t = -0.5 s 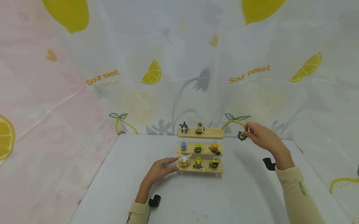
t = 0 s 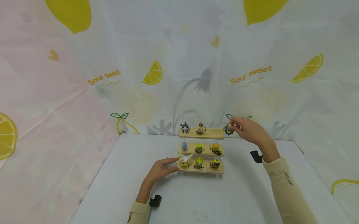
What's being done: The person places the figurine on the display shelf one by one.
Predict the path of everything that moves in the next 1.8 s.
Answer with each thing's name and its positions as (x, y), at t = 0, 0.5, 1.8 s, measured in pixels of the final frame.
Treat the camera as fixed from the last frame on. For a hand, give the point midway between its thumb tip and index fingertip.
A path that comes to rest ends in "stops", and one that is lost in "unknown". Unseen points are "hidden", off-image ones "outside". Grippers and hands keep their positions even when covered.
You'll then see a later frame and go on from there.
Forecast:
small dark blue and yellow figurine: (229, 131) (220, 129) (216, 131)
right hand: (228, 129) (218, 126) (214, 127)

